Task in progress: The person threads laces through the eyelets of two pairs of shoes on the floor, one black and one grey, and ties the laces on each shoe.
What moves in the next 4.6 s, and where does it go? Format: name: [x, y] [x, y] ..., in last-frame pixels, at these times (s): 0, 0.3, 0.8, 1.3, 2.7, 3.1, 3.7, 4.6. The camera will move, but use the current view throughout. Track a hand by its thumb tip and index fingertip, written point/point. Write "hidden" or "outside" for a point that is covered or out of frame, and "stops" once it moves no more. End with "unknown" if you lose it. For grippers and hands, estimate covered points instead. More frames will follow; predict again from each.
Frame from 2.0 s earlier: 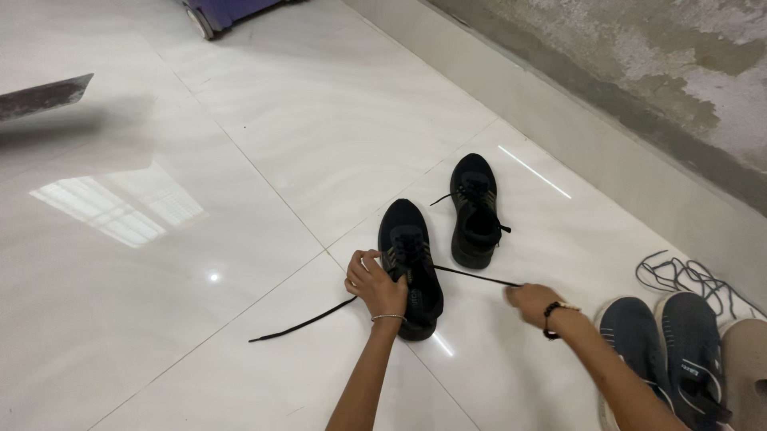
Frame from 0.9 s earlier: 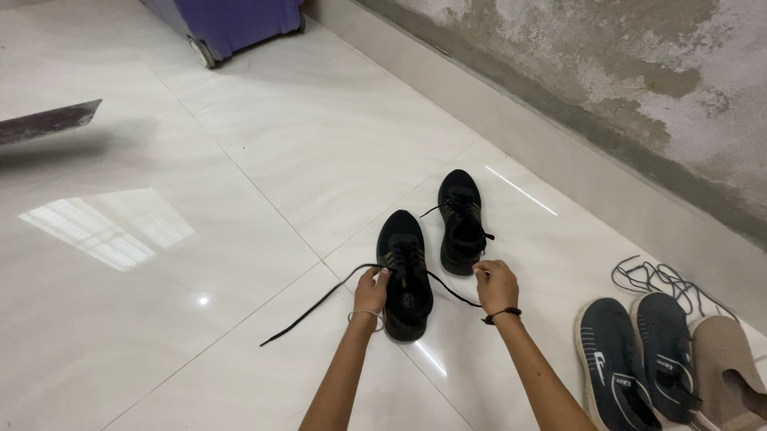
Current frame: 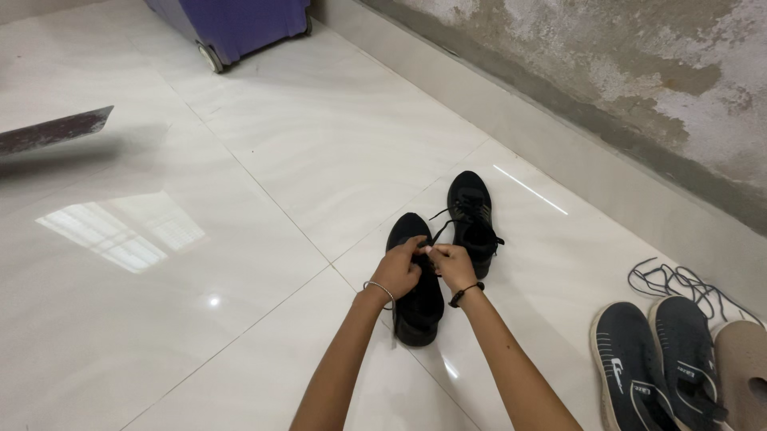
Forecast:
black shoelace: [423, 249] [420, 256] [421, 259] [418, 259] [424, 277] [429, 256] [427, 261] [424, 265]
left hand: [417, 264]/[425, 234] [422, 261]/[418, 243] [414, 258]/[414, 260] [410, 258]/[412, 258] [405, 275]/[399, 282] [423, 250]/[432, 253] [423, 264]/[422, 261] [412, 255]/[409, 263]
right hand: [426, 247]/[424, 259] [426, 258]/[424, 255] [430, 260]/[429, 252] [430, 261]/[427, 259] [453, 281]/[453, 294] [435, 253]/[428, 253] [433, 257]/[427, 253] [438, 266]/[442, 263]

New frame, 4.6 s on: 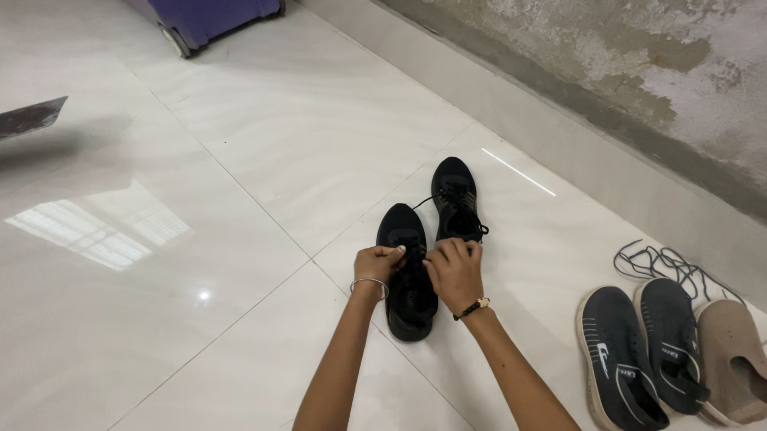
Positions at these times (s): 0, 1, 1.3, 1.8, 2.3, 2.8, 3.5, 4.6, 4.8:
black sneaker with gold stripes: [407, 273] [418, 217] [417, 213] [450, 215] [459, 220] stops
black sneaker with gold stripes: [457, 207] [457, 207] [460, 218] [492, 230] [499, 234] stops
black shoelace: [412, 256] [451, 202] stops
grey sneaker with white logo: [617, 359] [617, 359] [617, 359] [617, 359] [656, 398] [650, 388] [615, 353] [678, 376] [678, 376]
grey sneaker with white logo: [670, 345] [670, 345] [670, 345] [670, 345] [670, 345] [686, 369] outside stops
grey shoelace: [653, 266] [653, 266] [653, 266] [653, 266] [653, 266] [653, 266] [653, 286] [689, 344] [695, 350]
left hand: [400, 249]/[396, 257] [416, 284]/[412, 235] [434, 258]/[419, 235] [439, 255]/[439, 234] [607, 337]/[643, 311] [639, 402]/[664, 369] [603, 361]/[621, 332] outside outside
right hand: [427, 260]/[431, 257] [429, 258]/[430, 235] [450, 254]/[458, 245] [472, 261]/[479, 253] [617, 334]/[620, 315] [697, 399]/[707, 367] [656, 316]/[655, 304] outside outside

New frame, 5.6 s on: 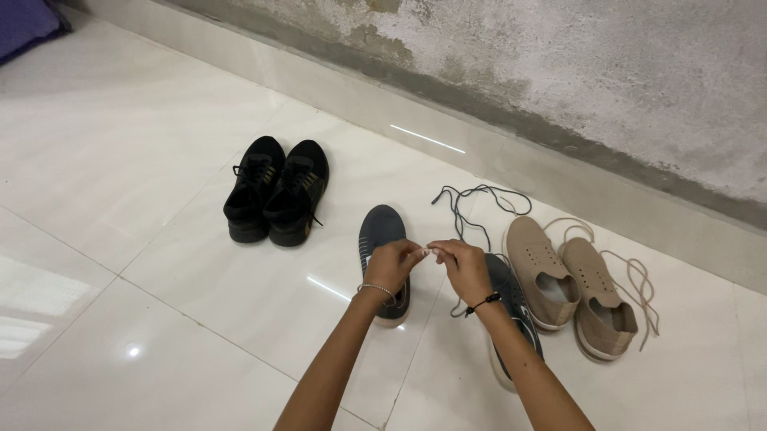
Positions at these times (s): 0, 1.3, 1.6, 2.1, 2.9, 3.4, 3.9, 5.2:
grey sneaker with white logo: [385, 263] [380, 280] [380, 279] [382, 281] [377, 279] [379, 281] [373, 275] [365, 273]
grey shoelace: [429, 250] [400, 266] [398, 265] [399, 269] [404, 267] [410, 270] [408, 271] [384, 242]
left hand: [423, 254]/[413, 255] [390, 267]/[388, 260] [392, 269]/[387, 262] [392, 273]/[385, 267] [381, 306]/[379, 271] [393, 274]/[386, 258] [395, 266]/[389, 269] [375, 229]/[375, 230]
right hand: [438, 252]/[429, 244] [397, 258]/[397, 256] [398, 260]/[396, 255] [399, 258]/[400, 253] [400, 260]/[400, 256] [403, 259]/[399, 261] [400, 257]/[400, 258] [380, 257]/[380, 242]

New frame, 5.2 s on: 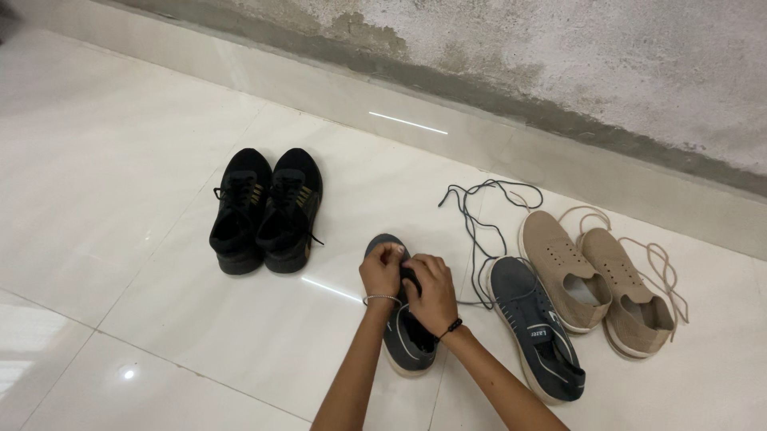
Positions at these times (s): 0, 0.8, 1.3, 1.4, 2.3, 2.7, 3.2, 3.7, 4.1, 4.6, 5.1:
grey shoelace: [401, 254] [441, 283] [436, 276] [436, 277] [454, 277] [449, 282] [465, 286] [446, 289] [446, 290] [433, 292] [434, 290]
left hand: [401, 248]/[400, 249] [392, 313]/[371, 273] [396, 310]/[373, 276] [395, 310]/[372, 276] [389, 298]/[371, 274] [383, 294]/[366, 279] [389, 307]/[370, 280] [385, 312]/[363, 281] [379, 304]/[362, 297] [372, 298]/[363, 295] [363, 309]/[362, 296]
right hand: [410, 281]/[409, 264] [401, 284]/[400, 283] [396, 271]/[392, 273] [396, 270]/[392, 272] [390, 275]/[388, 276] [388, 284]/[387, 287] [392, 286]/[390, 287] [388, 289]/[385, 290] [386, 288]/[384, 290] [386, 292]/[376, 287] [382, 304]/[378, 301]

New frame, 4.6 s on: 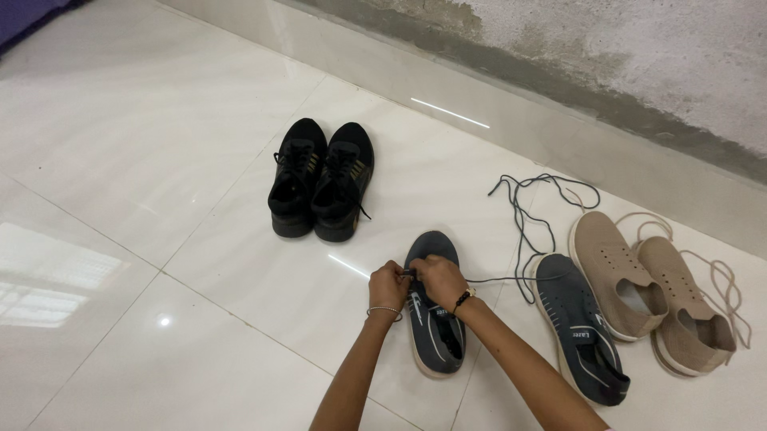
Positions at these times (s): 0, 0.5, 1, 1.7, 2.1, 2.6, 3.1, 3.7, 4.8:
grey sneaker with white logo: [435, 304] [435, 303] [444, 305] [448, 295] [448, 292] [448, 319] [417, 289] stops
grey shoelace: [473, 281] [475, 279] [496, 272] [355, 256] [425, 285] [452, 321] [451, 323] [414, 250] [441, 304]
left hand: [409, 278]/[401, 274] [399, 288]/[400, 275] [430, 226]/[437, 229] [140, 111]/[184, 104] [215, 96]/[261, 87] outside [518, 12]/[520, 27] [375, 274]/[357, 262] [332, 28]/[366, 31]
right hand: [425, 274]/[415, 269] [421, 286]/[417, 282] [436, 250]/[445, 230] [447, 287]/[465, 251] [500, 214]/[497, 206] [582, 34]/[577, 36] [576, 31]/[562, 44] [438, 254]/[441, 246] [530, 91]/[517, 88]

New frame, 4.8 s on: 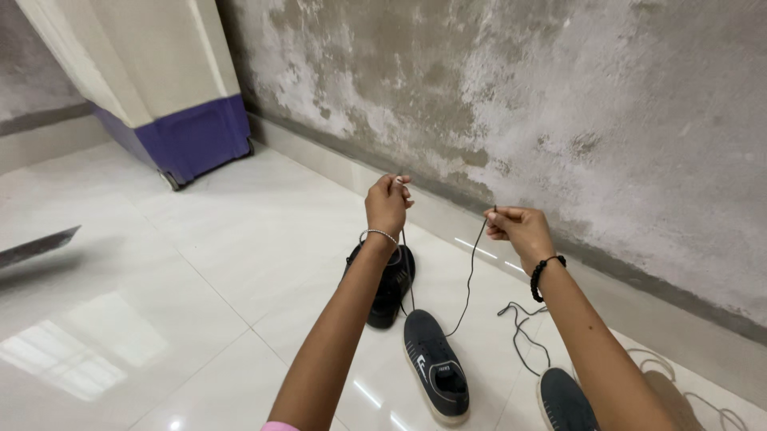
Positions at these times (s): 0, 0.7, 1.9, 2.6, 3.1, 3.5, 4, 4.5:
grey shoelace: [439, 333] [422, 321] [403, 340] [405, 339] [403, 341] [402, 341] [402, 343] [392, 343]
left hand: [398, 179]/[412, 181] [421, 163]/[426, 163] [427, 367]/[409, 352] [426, 360]/[414, 353] [422, 360]/[416, 354] [420, 354]/[414, 355] [353, 329]/[347, 331] [263, 377]/[257, 373]
right hand: [491, 215]/[487, 214] [454, 176]/[451, 172] [435, 348]/[433, 346] [430, 346]/[429, 343] [428, 347]/[425, 344] [424, 344]/[424, 330] [417, 400]/[419, 367] [421, 396]/[424, 365]

